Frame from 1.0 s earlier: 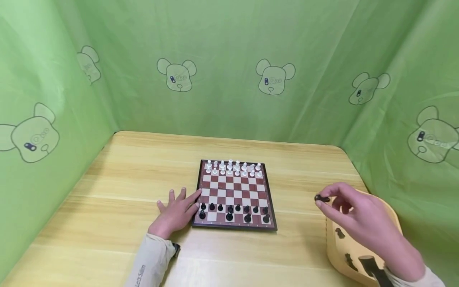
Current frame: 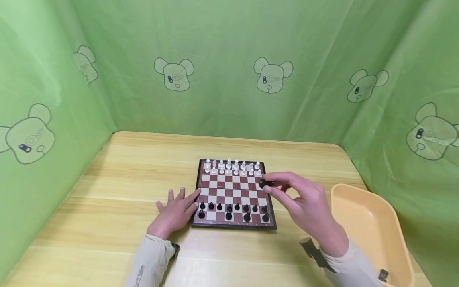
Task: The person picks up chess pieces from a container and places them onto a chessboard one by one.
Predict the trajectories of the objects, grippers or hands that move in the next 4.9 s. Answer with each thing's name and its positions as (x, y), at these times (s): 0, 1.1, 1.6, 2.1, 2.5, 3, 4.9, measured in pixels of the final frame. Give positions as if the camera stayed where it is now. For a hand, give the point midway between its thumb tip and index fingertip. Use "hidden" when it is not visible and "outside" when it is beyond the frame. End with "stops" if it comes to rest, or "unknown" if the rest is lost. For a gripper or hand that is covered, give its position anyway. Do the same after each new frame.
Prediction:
black chess bishop: (266, 183) (220, 199) (219, 210) (220, 214) stops
right hand: (276, 184) (231, 198) (228, 209) (228, 213) (228, 213) (246, 204) (345, 234)

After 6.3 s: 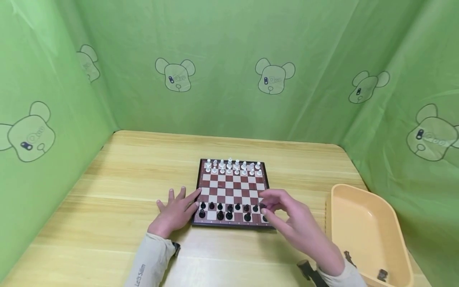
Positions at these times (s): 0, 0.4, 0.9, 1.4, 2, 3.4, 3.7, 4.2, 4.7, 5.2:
black chess knight: (263, 206) (242, 200) (224, 190) (216, 178) (207, 190) (212, 212) stops
right hand: (272, 203) (252, 198) (235, 186) (227, 177) (215, 189) (219, 210) (220, 212) (220, 212) (220, 210) (278, 202)

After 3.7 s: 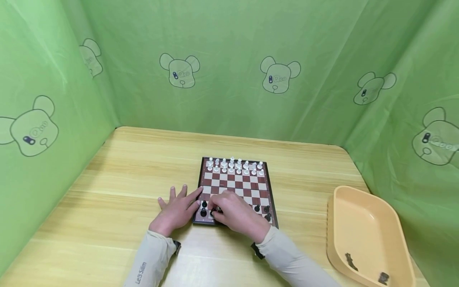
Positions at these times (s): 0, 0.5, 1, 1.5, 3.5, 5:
black chess king: (351, 261) (351, 261) (351, 261) (351, 261) (350, 238) (344, 197)
right hand: (222, 211) (222, 211) (222, 209) (281, 202) (358, 241) (349, 198)

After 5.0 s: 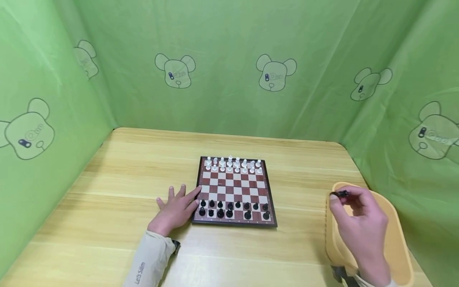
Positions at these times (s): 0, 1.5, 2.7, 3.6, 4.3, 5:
black chess king: (340, 194) (256, 181) (241, 208) (240, 212) stops
right hand: (345, 194) (265, 181) (250, 207) (249, 210) (351, 215) (368, 250)

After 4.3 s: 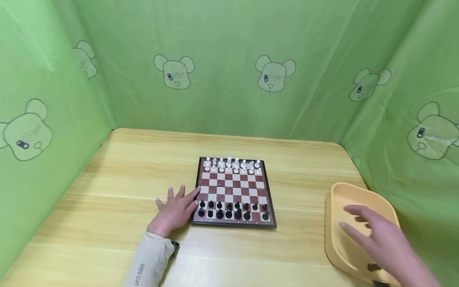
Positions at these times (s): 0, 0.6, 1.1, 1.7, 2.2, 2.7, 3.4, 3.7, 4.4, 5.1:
black chess knight: (374, 267) hidden hidden hidden hidden (334, 214) (310, 190) (301, 174) (281, 168) (262, 197)
right hand: (350, 216) (367, 251) unknown

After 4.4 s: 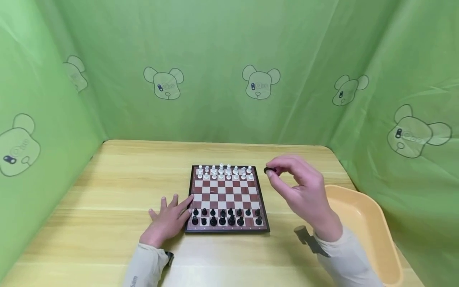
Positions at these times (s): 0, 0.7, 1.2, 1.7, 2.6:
black chess knight: (270, 171) (254, 201) (252, 212) (253, 217) (250, 219)
right hand: (278, 171) (263, 199) (262, 211) (262, 217) (258, 218)

